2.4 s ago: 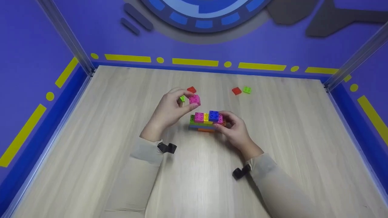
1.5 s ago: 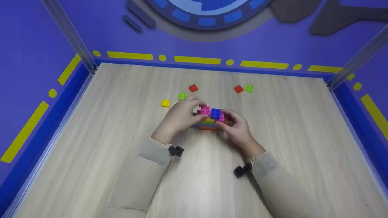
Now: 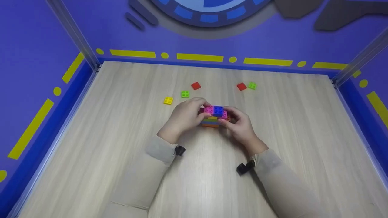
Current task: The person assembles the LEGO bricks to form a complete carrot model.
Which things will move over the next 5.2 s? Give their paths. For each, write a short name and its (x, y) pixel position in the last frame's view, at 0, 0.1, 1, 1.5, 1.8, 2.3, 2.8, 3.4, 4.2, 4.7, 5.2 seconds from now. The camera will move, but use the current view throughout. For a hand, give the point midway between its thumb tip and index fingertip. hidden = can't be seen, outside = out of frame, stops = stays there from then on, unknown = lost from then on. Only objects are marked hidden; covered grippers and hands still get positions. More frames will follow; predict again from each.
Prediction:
yellow square LEGO brick: (168, 101) (168, 101) (168, 101) (168, 101) (168, 101) (168, 100) (168, 100) (172, 101) (191, 103) (202, 106) (204, 107)
left hand: (212, 113) (212, 113) (211, 109) (186, 95) (172, 94) (170, 100) (171, 102) (174, 103) (195, 106) (205, 109) (208, 110)

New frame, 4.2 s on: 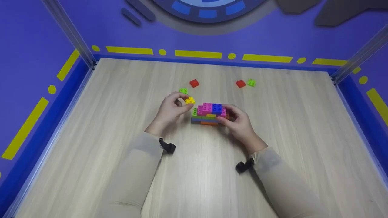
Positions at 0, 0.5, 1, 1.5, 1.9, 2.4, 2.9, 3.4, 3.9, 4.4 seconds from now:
yellow square LEGO brick: (190, 101) (200, 104) (202, 105) stops
left hand: (193, 104) (204, 107) (207, 108) (209, 107) (209, 108) (209, 108) (206, 108) (205, 113) stops
right hand: (220, 114) (220, 114) (220, 114) (220, 114) (220, 113) (220, 113) (220, 113) (239, 97) (259, 84) (253, 89)

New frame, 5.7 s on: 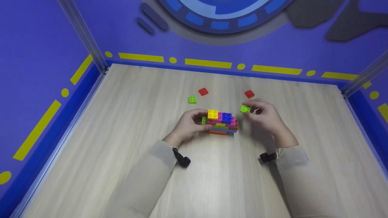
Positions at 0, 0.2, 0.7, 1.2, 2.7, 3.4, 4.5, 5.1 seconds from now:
lime green square LEGO brick: (245, 109) (242, 111) (233, 115) stops
lime green square LEGO brick: (192, 100) (192, 100) (192, 100) (192, 100) (192, 100) (192, 99) (196, 99) (215, 101)
left hand: (214, 122) (214, 122) (214, 122) (214, 123) (205, 112) (196, 101) (200, 101) (219, 105)
right hand: (245, 111) (241, 113) (233, 118) (232, 119) (233, 126) stops

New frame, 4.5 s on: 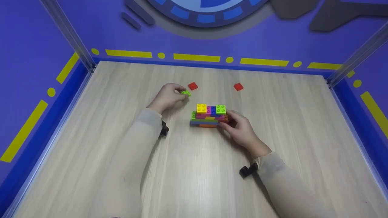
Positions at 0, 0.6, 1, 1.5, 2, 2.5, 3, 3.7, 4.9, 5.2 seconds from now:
lime green square LEGO brick: (186, 93) (203, 95) (211, 104) (211, 108) stops
left hand: (190, 96) (207, 99) (215, 107) (216, 111) (215, 112) (215, 113) (215, 111) (198, 88) stops

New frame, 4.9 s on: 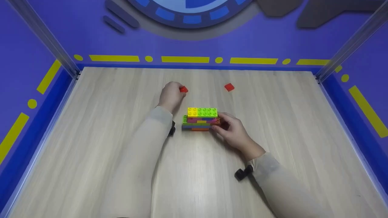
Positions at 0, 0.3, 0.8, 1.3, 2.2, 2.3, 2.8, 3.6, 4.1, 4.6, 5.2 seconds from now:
red square LEGO brick: (184, 90) (185, 90) (186, 87) (182, 97) (186, 109) stops
left hand: (187, 94) (188, 93) (189, 90) (186, 100) (192, 112) (192, 113) (194, 114) (194, 114) (195, 113) (194, 122) (193, 121)
right hand: (213, 122) (214, 122) (214, 122) (214, 121) (214, 122) (214, 122) (214, 122) (214, 122) (214, 122) (220, 118) (235, 94)

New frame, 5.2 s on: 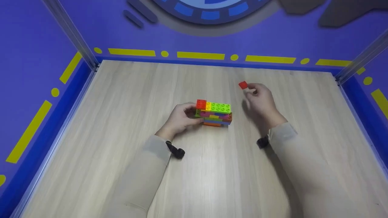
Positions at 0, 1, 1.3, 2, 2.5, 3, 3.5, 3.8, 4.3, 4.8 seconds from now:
red square LEGO brick: (243, 85) (243, 86) (247, 85) (248, 94) (241, 98) (236, 103) (232, 106) stops
right hand: (249, 92) (245, 90) (249, 88) (248, 97) (242, 101) (236, 105) (233, 109) stops

